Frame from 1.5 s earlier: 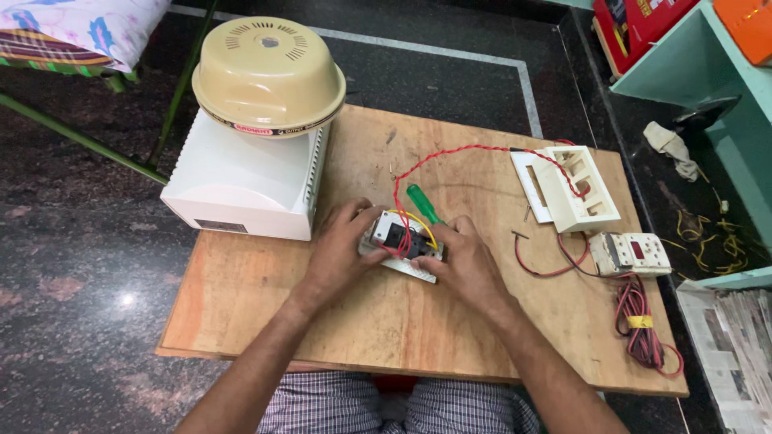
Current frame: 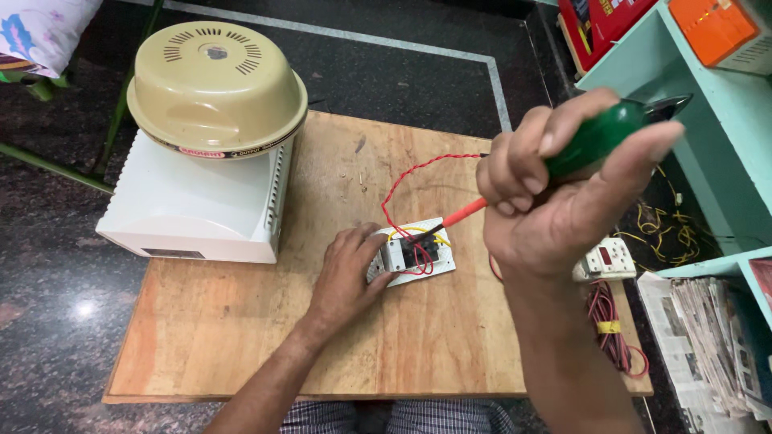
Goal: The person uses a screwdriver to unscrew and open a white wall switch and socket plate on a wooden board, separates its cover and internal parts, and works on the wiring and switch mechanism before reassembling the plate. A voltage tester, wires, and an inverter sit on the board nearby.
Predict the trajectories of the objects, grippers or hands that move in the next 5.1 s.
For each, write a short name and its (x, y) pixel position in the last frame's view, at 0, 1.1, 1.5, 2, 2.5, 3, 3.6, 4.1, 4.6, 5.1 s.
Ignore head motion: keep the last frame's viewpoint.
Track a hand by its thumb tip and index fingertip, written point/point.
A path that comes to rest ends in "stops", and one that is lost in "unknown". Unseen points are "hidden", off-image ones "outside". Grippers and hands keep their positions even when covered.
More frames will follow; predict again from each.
green-handled screwdriver: (525, 183) (480, 197) (474, 140) (472, 155) (468, 154) (467, 145) (462, 152) (478, 155) (492, 170) (503, 176)
white switch and socket plate with wires: (413, 253) (413, 255) (420, 226) (422, 228) (421, 227) (421, 226) (422, 224) (421, 225) (421, 230) (421, 233)
left hand: (393, 275)/(383, 234) (391, 274)/(385, 235) (402, 240)/(397, 205) (402, 244)/(397, 206) (402, 242)/(397, 207) (403, 239)/(398, 203) (404, 240)/(402, 202) (402, 240)/(401, 203) (400, 248)/(396, 211) (400, 252)/(396, 214)
right hand: (672, 142)/(547, 163) (549, 148)/(504, 172) (539, 72)/(508, 92) (560, 85)/(522, 126) (548, 78)/(515, 103) (511, 122)/(532, 80) (484, 137)/(520, 106) (487, 131)/(543, 109) (527, 158)/(586, 141) (542, 168)/(612, 160)

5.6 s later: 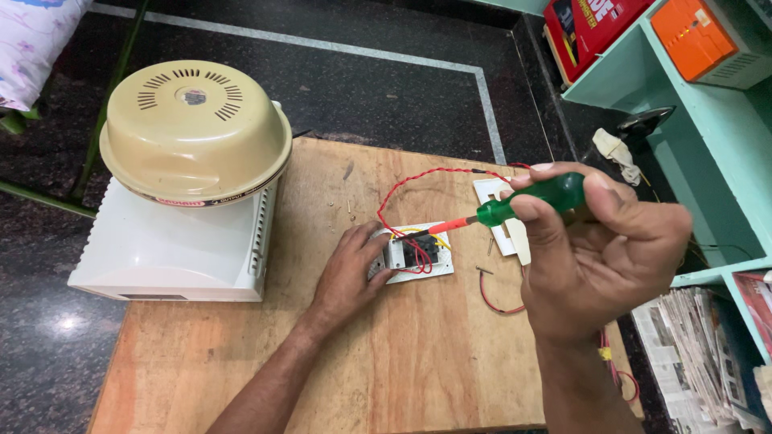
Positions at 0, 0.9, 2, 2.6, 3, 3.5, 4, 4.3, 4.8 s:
green-handled screwdriver: (492, 213) (481, 213) (460, 218) (454, 213) (462, 210) (504, 251) (501, 251) (492, 258) (471, 267)
right hand: (526, 200)/(597, 204) (521, 203)/(581, 197) (494, 221)/(527, 179) (474, 217)/(508, 183) (479, 206)/(546, 188) (546, 252)/(617, 242) (536, 250)/(607, 236) (528, 263)/(592, 242) (515, 276)/(523, 256)

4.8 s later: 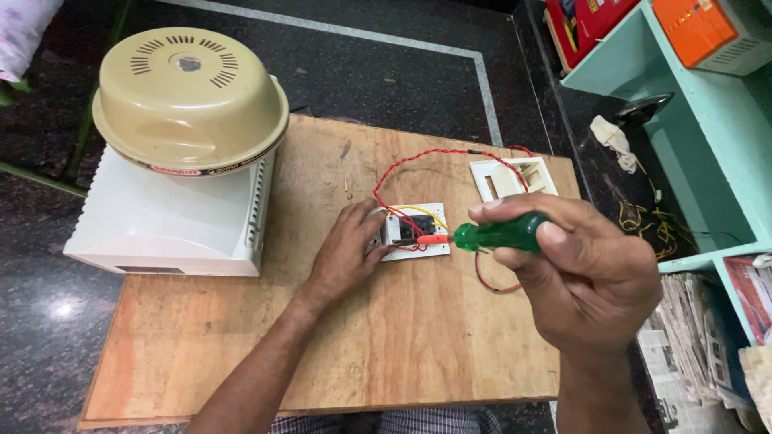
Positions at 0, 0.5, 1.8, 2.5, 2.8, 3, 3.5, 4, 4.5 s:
green-handled screwdriver: (468, 237) (467, 223) (471, 234) (594, 253) (598, 292) (533, 261) (503, 245) (499, 235) (500, 232)
white switch and socket plate with wires: (408, 231) (408, 229) (406, 224) (404, 233) (408, 232) (409, 228) (410, 204) (412, 215) (418, 215)
left hand: (387, 250)/(385, 213) (387, 246)/(385, 211) (389, 239)/(383, 202) (388, 253)/(369, 198) (387, 272)/(377, 208) (386, 257)/(381, 218) (383, 203)/(374, 204) (370, 193)/(369, 216) (357, 201)/(368, 209)
right hand: (512, 247)/(520, 226) (498, 230)/(530, 215) (494, 239)/(559, 224) (671, 263)/(728, 236) (620, 273)/(652, 239) (534, 267)/(528, 235) (474, 237)/(486, 214) (467, 228)/(472, 207) (464, 232)/(472, 225)

